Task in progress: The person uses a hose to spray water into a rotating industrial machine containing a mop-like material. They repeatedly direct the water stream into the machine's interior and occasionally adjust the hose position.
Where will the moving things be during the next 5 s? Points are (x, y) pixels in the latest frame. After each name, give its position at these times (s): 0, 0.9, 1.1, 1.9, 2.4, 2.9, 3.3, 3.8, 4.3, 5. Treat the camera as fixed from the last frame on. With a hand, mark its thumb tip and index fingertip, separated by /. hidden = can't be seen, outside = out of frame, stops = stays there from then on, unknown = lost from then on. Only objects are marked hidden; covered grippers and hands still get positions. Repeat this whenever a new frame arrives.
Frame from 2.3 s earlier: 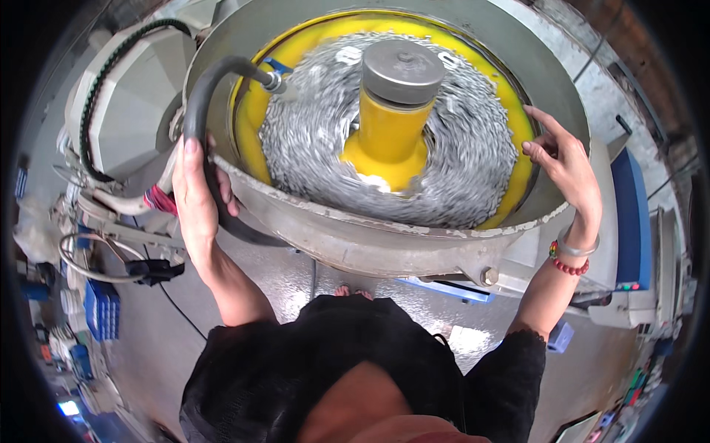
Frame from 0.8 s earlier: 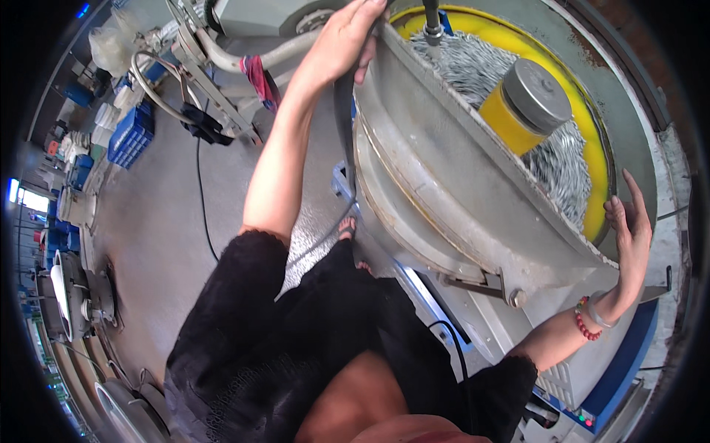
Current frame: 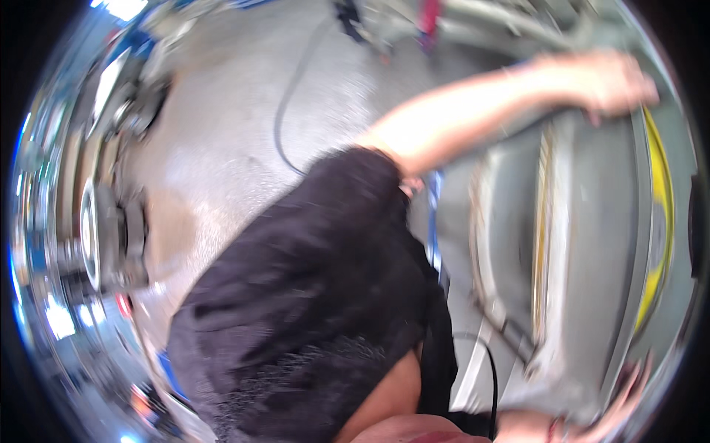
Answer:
dark grey water hose with blue valve: (532, 120) (558, 121) (567, 137) (652, 89) (647, 82) (652, 88) (651, 87) (650, 88) (647, 81) (650, 90)
left hand: (651, 94)/(635, 94) (646, 100)/(632, 101) (656, 120)/(640, 118) (650, 88)/(631, 102) (644, 80)/(627, 93) (651, 89)/(629, 101) (651, 88)/(629, 101) (650, 89)/(631, 100) (644, 81)/(628, 93) (652, 91)/(631, 104)
right hand: (648, 350)/(655, 337) (647, 296)/(654, 284) (645, 307)/(654, 294) (617, 373)/(626, 366) (621, 373)/(629, 365) (619, 370)/(627, 363) (619, 369)/(627, 363) (620, 370)/(627, 362) (620, 374)/(639, 365) unknown

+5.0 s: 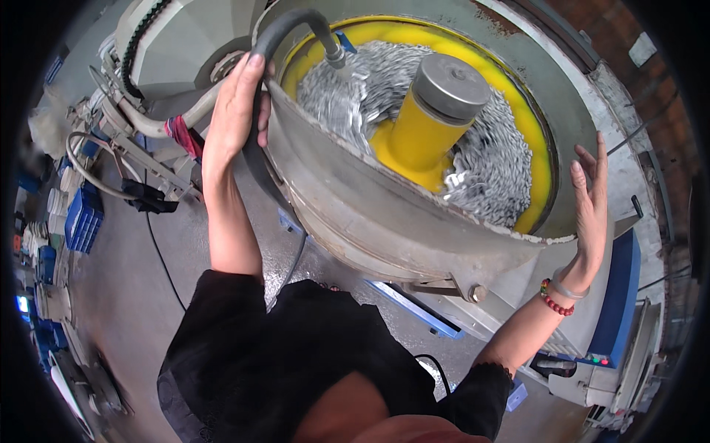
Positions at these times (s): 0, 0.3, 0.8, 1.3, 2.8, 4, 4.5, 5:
dark grey water hose with blue valve: (265, 47) (267, 51) (276, 38) hidden hidden (266, 56) (258, 68) (261, 68)
left hand: (257, 52)/(275, 74) (259, 52)/(279, 72) (275, 54)/(272, 56) (300, 41)/(301, 40) (345, 67)/(358, 74) (267, 73)/(277, 73) (265, 76)/(275, 68) (268, 75)/(275, 77)
right hand: (574, 161)/(596, 136) (593, 159)/(588, 138) (541, 143)/(554, 123) (438, 168)/(458, 149) (511, 87)/(515, 61) (592, 162)/(600, 138) (555, 180)/(558, 158) (555, 183)/(557, 165)

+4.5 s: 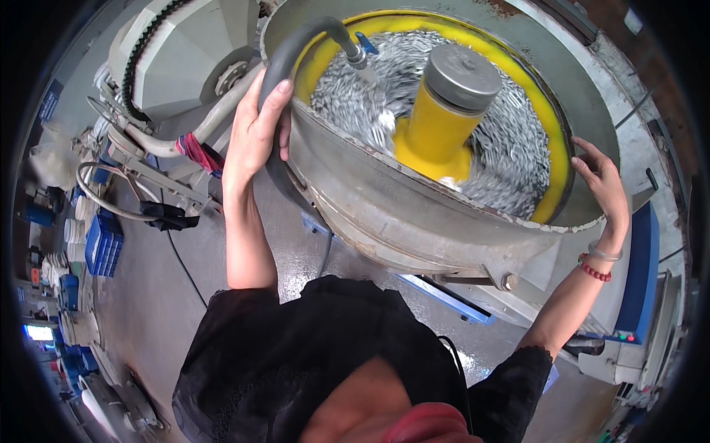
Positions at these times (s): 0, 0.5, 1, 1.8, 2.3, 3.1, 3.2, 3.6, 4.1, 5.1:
left hand: (287, 81)/(294, 72) (290, 80)/(295, 80) (289, 81)/(295, 81) (289, 79)/(296, 86) (289, 78)/(296, 82) (280, 78)/(288, 84) (282, 76)/(289, 83) (279, 78)/(287, 83) (287, 77)/(294, 81) (288, 78)/(293, 83)

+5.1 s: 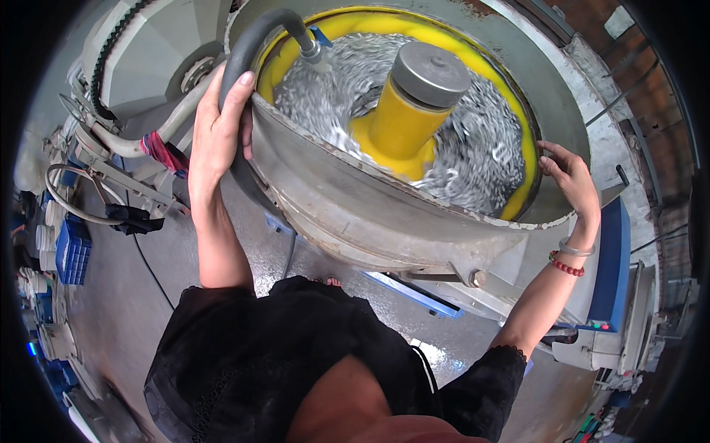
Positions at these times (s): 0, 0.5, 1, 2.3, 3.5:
dark grey water hose with blue valve: (240, 63) (241, 63) (241, 64) (239, 63) (251, 187)
left hand: (248, 72)/(254, 78) (248, 70)/(256, 77) (251, 69)/(260, 74) (246, 71)/(254, 66) (275, 74)/(274, 71)

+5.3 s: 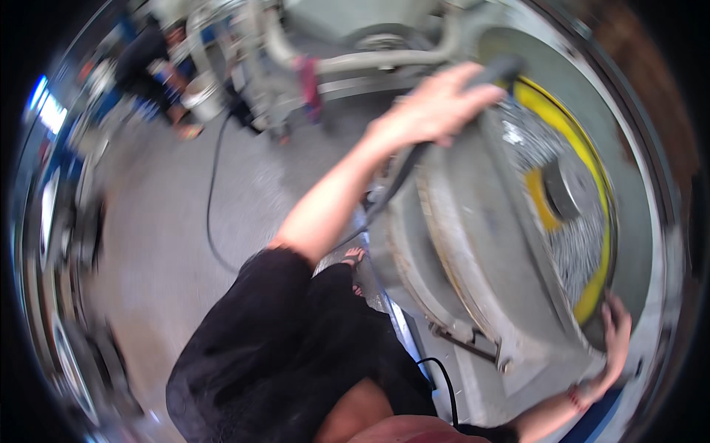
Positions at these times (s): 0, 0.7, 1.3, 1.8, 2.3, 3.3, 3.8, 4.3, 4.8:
dark grey water hose with blue valve: (419, 153) (472, 61) (465, 56) (463, 47) (431, 91) (436, 119) (210, 287) (441, 152) (439, 153)
left hand: (504, 96)/(486, 86) (479, 76)/(471, 77) (463, 67)/(457, 71) (464, 46)/(462, 57) (486, 45)/(479, 60) (510, 47)/(501, 60) (515, 97)/(524, 83) (515, 73)/(505, 88) (509, 72)/(501, 89)
right hand: (606, 315)/(609, 300) (604, 309)/(608, 295) (604, 308)/(610, 295) (604, 290)/(609, 276) (571, 394)/(592, 400) (302, 387)/(308, 384) (463, 384)/(482, 382) (543, 225)/(562, 193) (528, 183)/(537, 146)

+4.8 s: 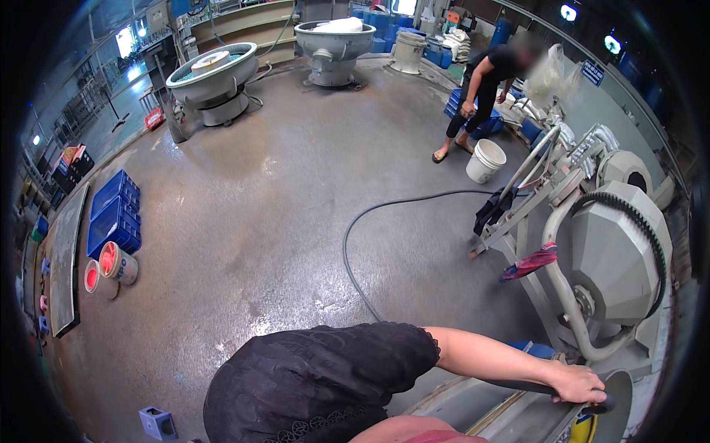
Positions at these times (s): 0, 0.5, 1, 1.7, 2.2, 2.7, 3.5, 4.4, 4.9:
dark grey water hose with blue valve: (532, 388) (392, 291) (540, 383) (541, 379) (385, 280) (376, 278) (379, 277) (610, 389) (611, 384)
left hand: (601, 395)/(587, 399) (595, 410)/(585, 412) (607, 394)/(587, 397) (607, 389)/(596, 392) (601, 414)/(593, 411) (603, 407)/(595, 405) (589, 424)/(590, 419) (613, 385)/(593, 392) (616, 380)/(590, 389)

